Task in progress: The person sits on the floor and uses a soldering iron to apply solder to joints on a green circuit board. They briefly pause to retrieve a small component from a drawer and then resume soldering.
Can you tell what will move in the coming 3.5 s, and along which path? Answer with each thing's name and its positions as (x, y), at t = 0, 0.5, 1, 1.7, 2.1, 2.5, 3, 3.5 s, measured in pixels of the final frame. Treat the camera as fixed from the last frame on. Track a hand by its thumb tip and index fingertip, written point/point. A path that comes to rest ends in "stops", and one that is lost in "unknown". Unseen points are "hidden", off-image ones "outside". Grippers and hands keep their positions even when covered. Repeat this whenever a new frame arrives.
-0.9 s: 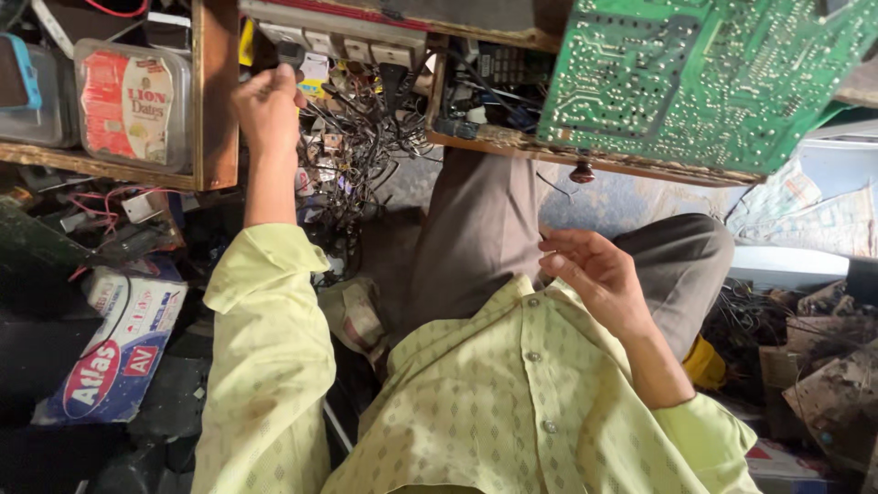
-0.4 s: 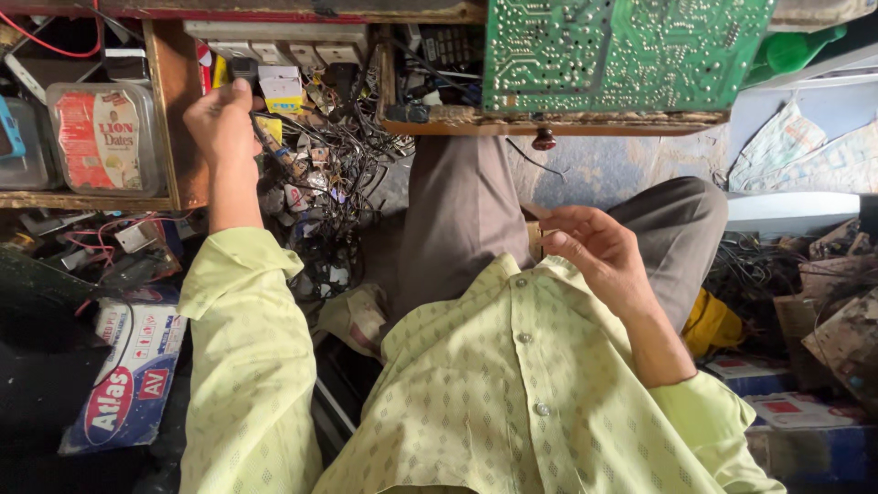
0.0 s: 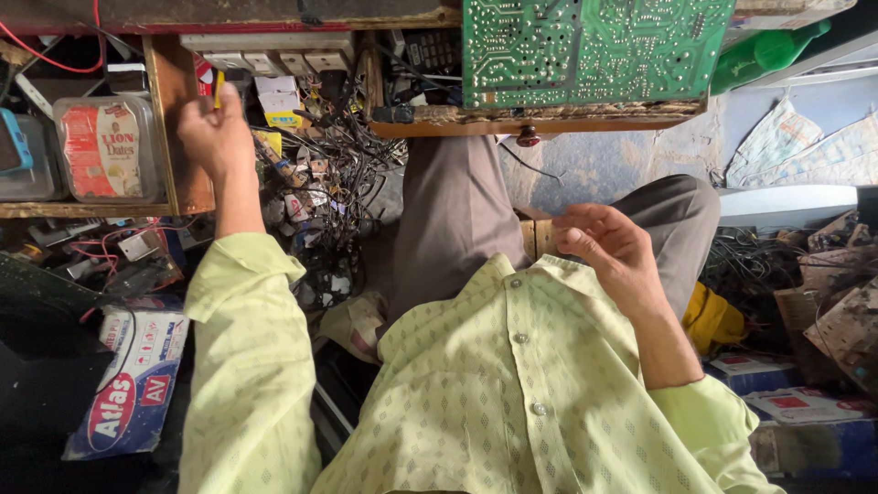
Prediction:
left hand: (221, 79)/(220, 91) (375, 242)/(368, 236) (395, 255)/(401, 264) (393, 251)/(405, 255) (405, 252)/(402, 266) (397, 258)/(392, 271) (355, 224)/(353, 238) (438, 191)/(416, 214)
right hand: (573, 234)/(569, 210) (540, 224)/(539, 206) (527, 235)/(533, 216) (532, 233)/(538, 213) (538, 220)/(542, 200) (559, 208)/(566, 188) (606, 166)/(611, 162) (660, 164)/(659, 171)

